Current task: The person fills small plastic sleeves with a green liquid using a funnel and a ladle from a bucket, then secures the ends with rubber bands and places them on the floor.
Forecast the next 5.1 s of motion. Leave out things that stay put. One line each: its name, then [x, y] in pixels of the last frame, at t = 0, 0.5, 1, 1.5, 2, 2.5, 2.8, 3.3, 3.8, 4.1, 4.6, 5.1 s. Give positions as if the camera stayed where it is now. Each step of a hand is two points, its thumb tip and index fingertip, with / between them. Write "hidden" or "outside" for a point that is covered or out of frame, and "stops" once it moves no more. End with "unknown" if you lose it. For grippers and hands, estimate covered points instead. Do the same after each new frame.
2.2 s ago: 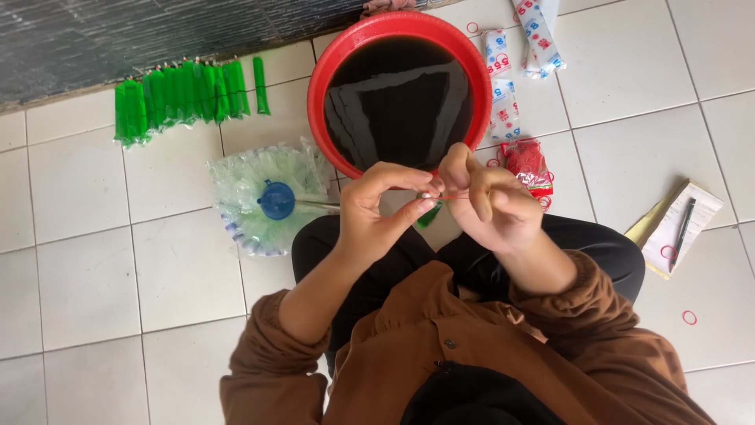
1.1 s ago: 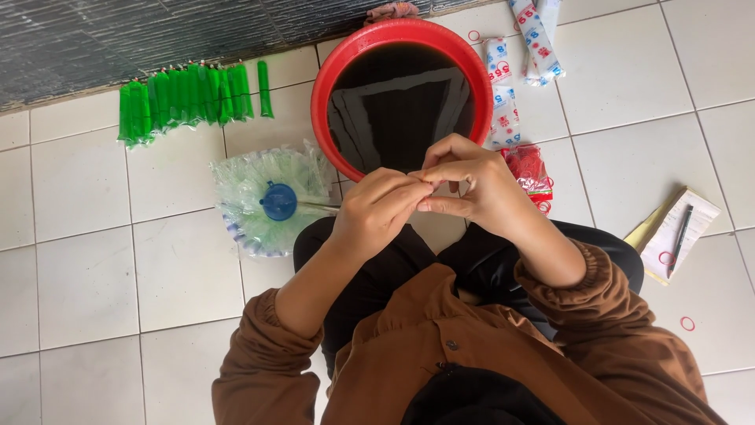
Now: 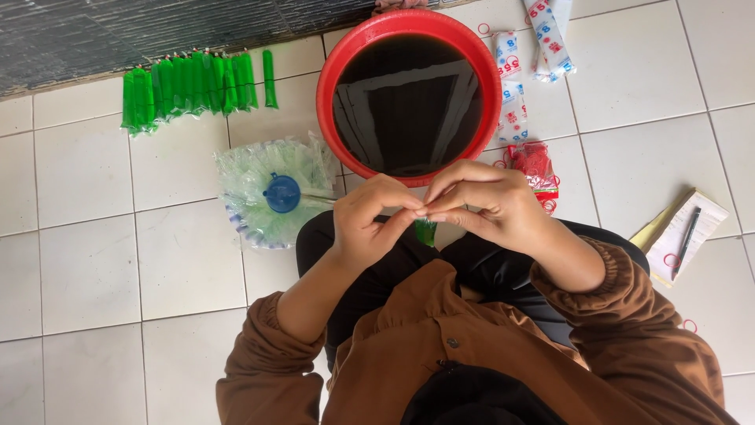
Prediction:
tied plastic sleeve of green liquid: [425, 231] [421, 251] [409, 220] [422, 217] [431, 244] [371, 250] [341, 253] [348, 254] [336, 253] [338, 252] [338, 250] [342, 228]
left hand: [423, 204]/[424, 206] [412, 231]/[411, 226] [396, 191]/[404, 154] [414, 196]/[418, 142] [423, 233]/[449, 185] [370, 239]/[371, 217] [337, 241]/[330, 223] [331, 234]/[325, 224] [323, 231]/[316, 227] [320, 230]/[315, 226] [325, 226]/[322, 227] [315, 230]/[314, 231]
right hand: [426, 216]/[425, 212] [423, 242]/[418, 245] [419, 213]/[418, 210] [437, 204]/[455, 192] [427, 242]/[448, 220] [368, 239]/[381, 225] [336, 241]/[350, 223] [339, 231]/[353, 219] [328, 230]/[336, 221] [335, 235]/[333, 222] [335, 226]/[334, 225] [370, 201]/[375, 207]

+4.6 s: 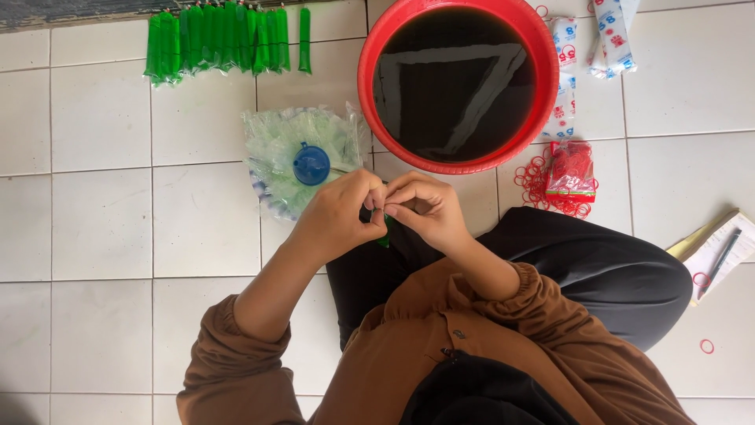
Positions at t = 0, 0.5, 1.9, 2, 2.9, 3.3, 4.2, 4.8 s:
tied plastic sleeve of green liquid: [386, 234] [392, 211] [311, 68] [304, 44] [312, 20] [309, 33] stops
left hand: [375, 206]/[377, 207] [366, 209]/[369, 211] [317, 88]/[300, 73] [312, 70]/[294, 45] [320, 49]/[316, 25] [349, 58]/[328, 33] [312, 184]/[306, 178] [298, 182]/[286, 173]
right hand: [382, 208]/[382, 206] [419, 185]/[424, 192] [344, 125]/[333, 99] [349, 116]/[334, 95] [358, 114]/[345, 99] [356, 111]/[348, 99] [384, 188]/[374, 181] [322, 170]/[307, 143]

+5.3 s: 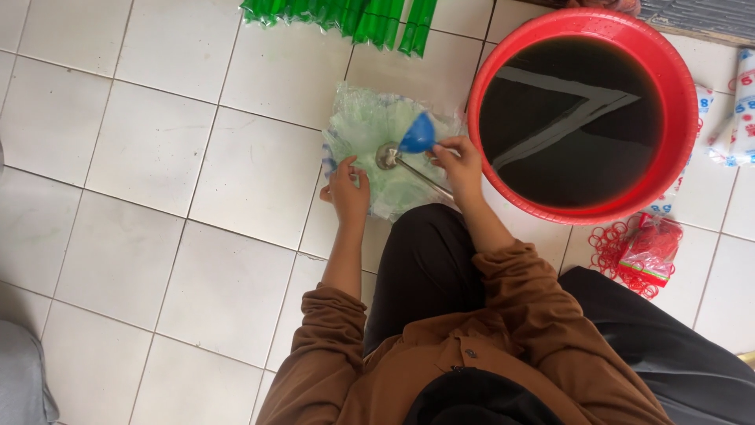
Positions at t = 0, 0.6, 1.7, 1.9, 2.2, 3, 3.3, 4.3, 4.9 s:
blue plastic funnel: [416, 136] [442, 167] [659, 200] [671, 206] [668, 209] [588, 185] [458, 159] [378, 164] [583, 141]
metal ladle: [420, 176] [420, 176] [420, 176] [420, 176] [420, 176] [420, 176] [420, 176] [427, 174] [647, 186]
open clear plastic sleeve: hidden [343, 176] [584, 220] [599, 232] [600, 234] [536, 241] hidden hidden hidden
left hand: [361, 173]/[355, 160] [331, 176]/[324, 168] [592, 233]/[593, 186] [597, 241]/[605, 196] [596, 242]/[610, 205] [575, 216]/[567, 191] [460, 186]/[461, 174] [413, 179]/[400, 168] [597, 163]/[589, 145]
right hand: [433, 147]/[439, 141] [438, 190]/[442, 166] [606, 230]/[685, 170] [614, 235]/[690, 178] [614, 239]/[691, 181] [599, 219]/[630, 183] [515, 203]/[521, 146] [466, 206]/[472, 186] [688, 222]/[690, 210]

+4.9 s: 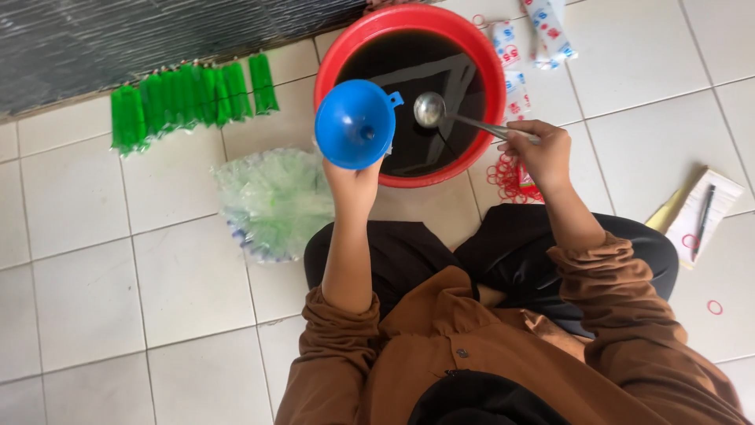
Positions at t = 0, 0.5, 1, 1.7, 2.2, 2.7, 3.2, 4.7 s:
blue plastic funnel: [355, 124] [370, 88] [352, 102] [383, 81] [404, 75] [397, 67] [389, 64] [379, 79]
metal ladle: [474, 123] [485, 119] [481, 127] outside [536, 9] [493, 70] [480, 88] outside
open clear plastic sleeve: hidden [399, 140] [374, 144] hidden hidden hidden [401, 125] [395, 135]
left hand: [380, 133]/[366, 124] [393, 112]/[383, 113] [377, 123]/[367, 120] [402, 109]/[392, 103] [415, 100]/[405, 99] [413, 85]/[398, 92] [404, 83]/[391, 87] [399, 104]/[380, 89]
right hand: [513, 134]/[509, 124] [527, 117]/[515, 119] [515, 119]/[504, 126] outside outside [526, 109]/[508, 118] [528, 141]/[511, 145] outside

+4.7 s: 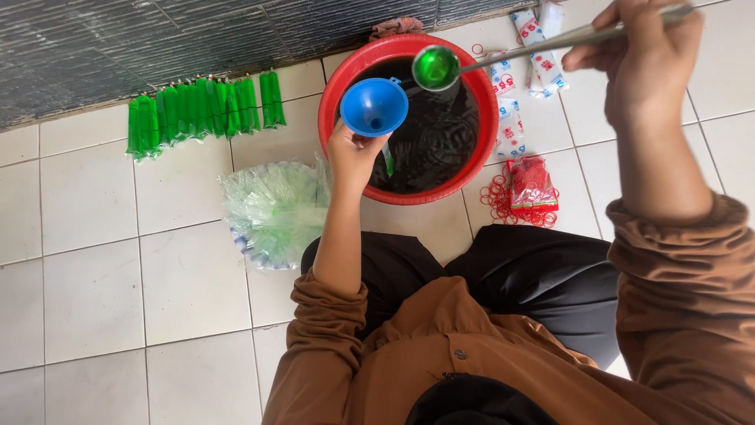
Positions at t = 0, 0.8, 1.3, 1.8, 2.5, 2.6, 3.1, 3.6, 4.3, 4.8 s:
metal ladle: [528, 50] [434, 142] [454, 120] [471, 149] [481, 136] [490, 119] [488, 79] [439, 141] [446, 141] [470, 143]
left hand: [392, 131]/[375, 116] [394, 118]/[381, 117] [387, 126]/[376, 125] [382, 131]/[372, 128] [378, 133]/[368, 130] [379, 133]/[368, 130] [392, 138]/[380, 133] [392, 133]/[380, 131] [391, 133]/[379, 130] [382, 136]/[373, 133]
right hand: outside/[606, 29] [466, 190]/[462, 188] [526, 144]/[504, 159] [507, 140]/[495, 157] [536, 112]/[519, 133] [556, 90]/[538, 114] [572, 23]/[554, 68] [470, 159]/[467, 178] [510, 159]/[493, 181] [498, 130]/[490, 152]

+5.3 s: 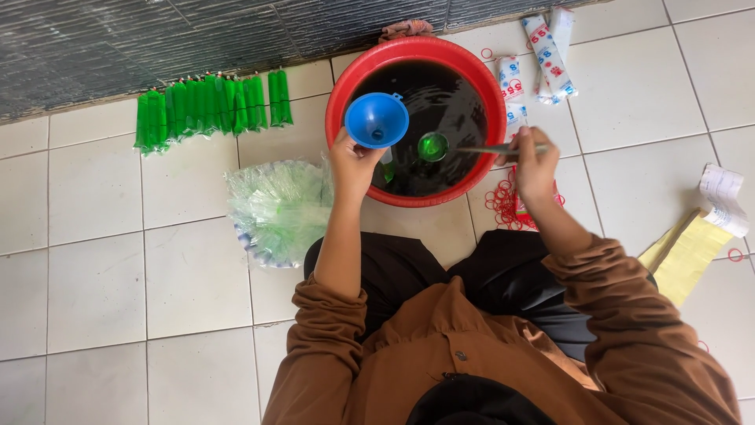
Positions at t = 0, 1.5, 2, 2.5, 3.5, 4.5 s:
metal ladle: [480, 150] [447, 160] [483, 153] [478, 161] [442, 161] [453, 199]
right hand: [526, 128]/[510, 149] [488, 202]/[490, 211] [514, 149]/[506, 174] [526, 147]/[511, 168] [466, 193]/[472, 203] [475, 252]/[478, 246]

